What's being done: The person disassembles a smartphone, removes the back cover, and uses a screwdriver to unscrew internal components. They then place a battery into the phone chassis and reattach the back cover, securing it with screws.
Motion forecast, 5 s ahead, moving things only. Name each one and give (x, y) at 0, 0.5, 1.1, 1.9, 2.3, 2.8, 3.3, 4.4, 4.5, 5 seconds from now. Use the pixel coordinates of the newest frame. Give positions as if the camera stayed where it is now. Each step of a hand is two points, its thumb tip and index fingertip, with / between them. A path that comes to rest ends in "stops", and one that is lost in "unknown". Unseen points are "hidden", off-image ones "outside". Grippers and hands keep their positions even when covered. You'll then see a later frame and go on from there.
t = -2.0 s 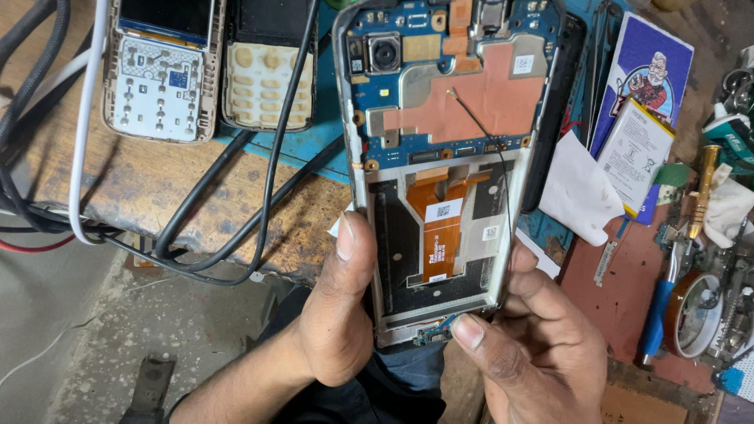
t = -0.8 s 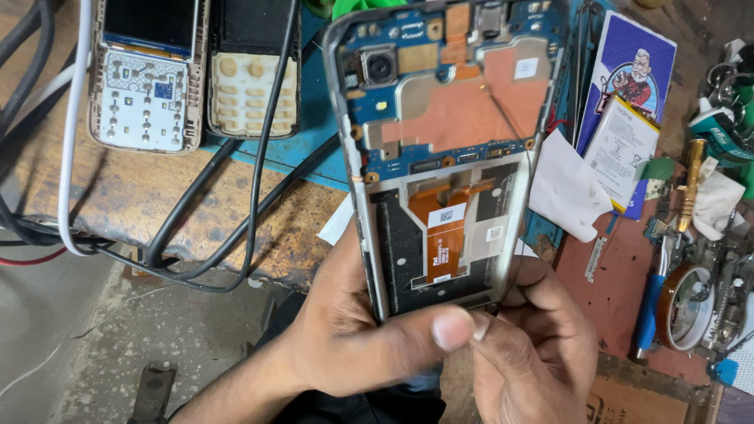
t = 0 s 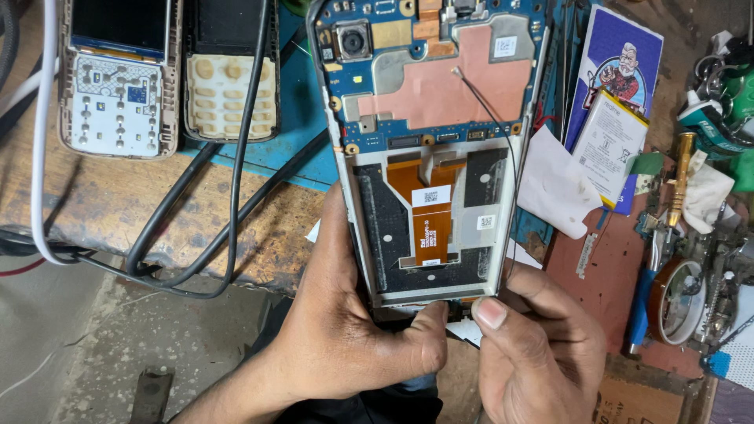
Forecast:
opened smartphone chassis: (430, 155) (437, 153) (472, 172) (467, 168) (450, 154) (412, 132) (384, 130) (352, 163) stops
black speaker module: hidden hidden hidden hidden (516, 279) (518, 305) (476, 283) (428, 297) stops
left hand: (428, 326)/(382, 170) (451, 316)/(408, 171) (453, 335)/(435, 171) (453, 326)/(423, 172) (430, 310)/(411, 159) (331, 190)/(404, 126) (287, 185)/(418, 146) (263, 270)/(431, 164) stops
right hand: (496, 302)/(484, 253) (506, 308)/(493, 267) (510, 317)/(512, 287) (553, 263)/(536, 265) (529, 304)/(560, 268) (553, 310)/(550, 282) (451, 315)/(512, 270) (394, 345)/(451, 279) stops

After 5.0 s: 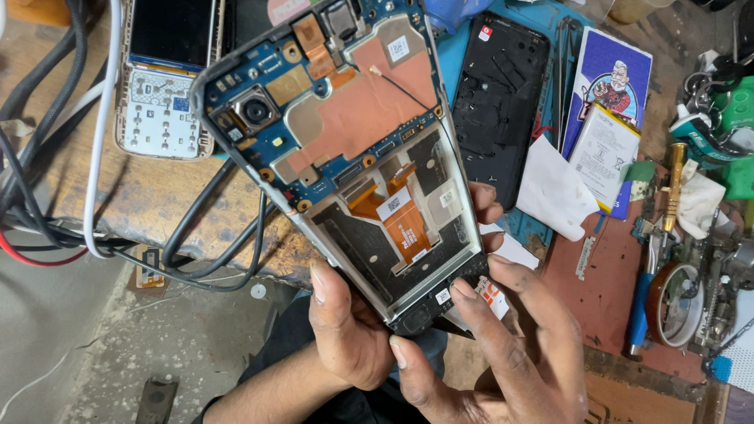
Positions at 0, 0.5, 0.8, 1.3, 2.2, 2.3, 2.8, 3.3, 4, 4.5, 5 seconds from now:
opened smartphone chassis: (372, 177) (376, 167) (391, 171) (481, 327) (630, 345) (630, 349) (594, 324) (589, 327) (582, 325) (586, 295) (524, 313)
black speaker module: (441, 297) (438, 296) (445, 305) (644, 285) hidden hidden hidden hidden hidden hidden (616, 365)
left hand: (304, 263)/(443, 177) (302, 252)/(447, 182) (310, 252)/(447, 189) (217, 359)/(409, 347) (576, 375)/(592, 310) (570, 379)/(588, 318) (565, 355)/(568, 295) (595, 380)/(598, 311) (597, 383)/(591, 306) (578, 343)/(584, 271) (619, 336)/(613, 300)
right hand: (410, 344)/(460, 283) (419, 339)/(452, 286) (460, 313)/(527, 257) (645, 295)/(638, 261) (613, 358)/(658, 333) (615, 361)/(662, 339) (655, 368)/(685, 326) (626, 369)/(684, 345) (641, 371)/(673, 355) (644, 355)/(706, 338) (580, 366)/(665, 294)

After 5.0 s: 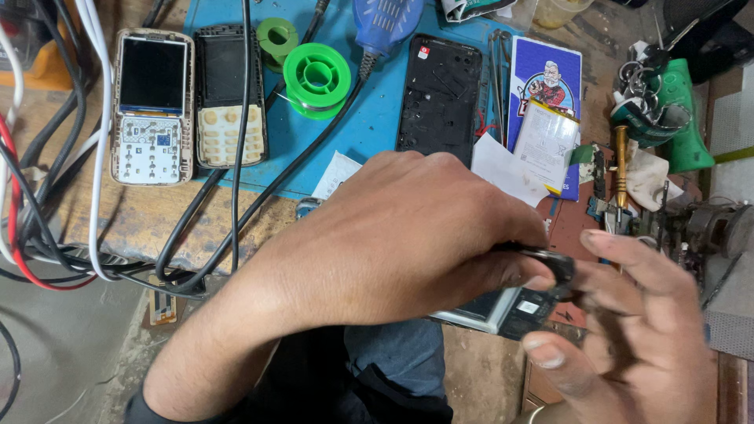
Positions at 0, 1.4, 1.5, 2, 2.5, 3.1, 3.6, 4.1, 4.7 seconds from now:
opened smartphone chassis: (459, 277) (398, 240) (398, 240) (407, 244) (404, 241) (402, 242) (397, 247) stops
black speaker module: (533, 304) (471, 274) (471, 275) (480, 271) stops
gold precision screwdriver: (621, 172) (701, 162) (728, 168) (588, 135) (538, 149) (603, 206) (570, 250) (555, 248) (561, 247)
left hand: (532, 279)/(533, 254) (425, 326)/(457, 249) (426, 326)/(456, 249) (447, 318)/(444, 245) (440, 309)/(433, 246) (440, 307)/(431, 245) (456, 335)/(471, 264) (457, 338)/(472, 267) (456, 326)/(475, 263)
right hand: (535, 327)/(602, 251) (664, 185)/(652, 181) (683, 185)/(673, 178) (540, 165)/(668, 100) (497, 176)/(613, 131) (558, 218)/(723, 206) (533, 254)/(640, 270) (518, 253)/(610, 253) (526, 260)/(633, 260)

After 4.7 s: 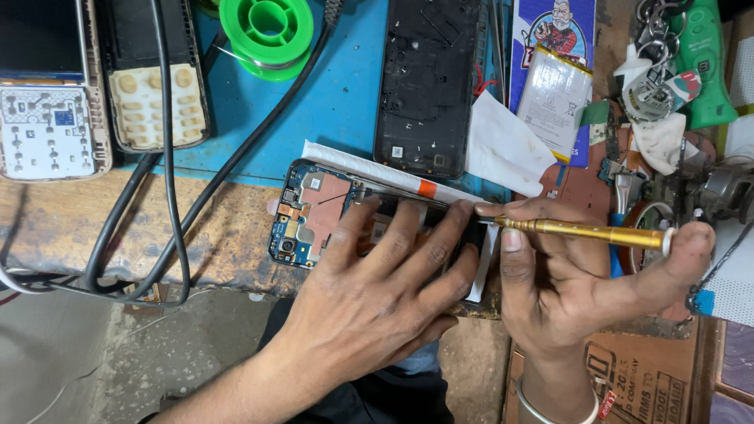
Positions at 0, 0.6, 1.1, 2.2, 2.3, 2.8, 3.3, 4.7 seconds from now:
opened smartphone chassis: (377, 228) (377, 229) (376, 229) (380, 227) (380, 228) (380, 227) (373, 237) (375, 244)
gold precision screwdriver: (577, 231) (597, 227) (583, 221) (603, 258) (600, 257) (624, 237) (589, 195) (618, 242)
white screen protector packet: (391, 219) (391, 219) (391, 219) (391, 219) (391, 219) (391, 219) (389, 222) (371, 238)
left hand: (447, 313)/(470, 245) (449, 318)/(473, 247) (455, 317)/(465, 246) (458, 260)/(466, 232) (461, 257)/(464, 234) (481, 282)/(472, 231) (463, 306)/(459, 257) (473, 308)/(461, 259)
right hand: (526, 235)/(665, 244) (544, 238)/(691, 247) (529, 231)/(674, 231) (535, 262)/(700, 273) (532, 260)/(693, 275) (525, 247)/(701, 255) (531, 214)/(695, 186) (554, 243)/(736, 249)

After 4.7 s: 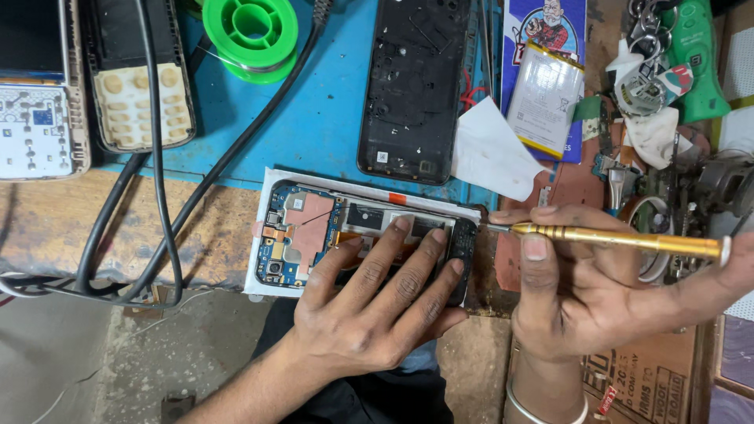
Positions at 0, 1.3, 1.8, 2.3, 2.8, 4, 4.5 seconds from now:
gold precision screwdriver: (608, 238) (555, 225) (538, 216) (538, 210) (541, 210) (569, 163) (580, 279)
left hand: (465, 305)/(453, 256) (444, 295)/(454, 256) (447, 292)/(453, 253) (447, 296)/(451, 254) (444, 297)/(450, 254) (445, 300)/(448, 256) (459, 311)/(420, 279)
right hand: (546, 239)/(724, 244) (502, 233)/(624, 194) (496, 231)/(607, 182) (494, 219)/(605, 174) (505, 225)/(627, 177) (532, 188)/(671, 156) (555, 280)/(685, 278)

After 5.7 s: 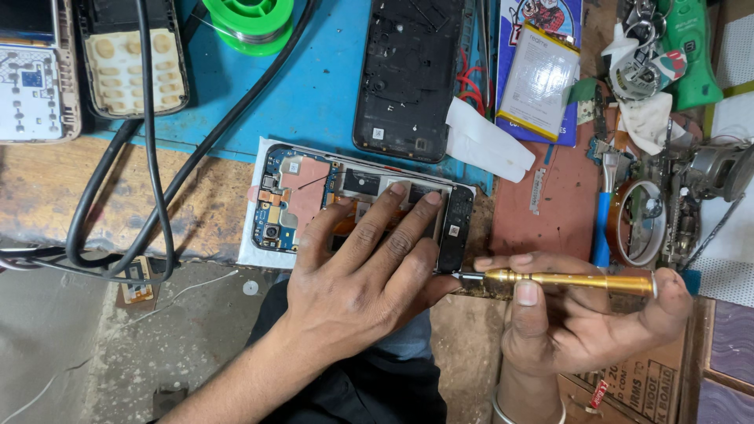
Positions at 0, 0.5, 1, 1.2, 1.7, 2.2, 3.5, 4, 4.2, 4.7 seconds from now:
gold precision screwdriver: (558, 280) (553, 301) (535, 293) (538, 293) (531, 286) (535, 284) (559, 273) (571, 280) (583, 286) (575, 295)
left hand: (453, 280)/(424, 245) (457, 280)/(423, 244) (455, 278)/(422, 243) (455, 277)/(421, 242) (454, 279)/(420, 246) (455, 278)/(420, 245) (438, 285)/(438, 267) (442, 293)/(437, 278) (446, 294)/(433, 280) (446, 296)/(430, 282)
right hand: (528, 272)/(652, 282) (510, 281)/(641, 309) (490, 293)/(597, 283) (496, 288)/(589, 274) (499, 287)/(597, 272) (504, 282)/(613, 276) (515, 284)/(648, 266) (524, 285)/(674, 269) (533, 286)/(700, 275) (518, 297)/(686, 296)

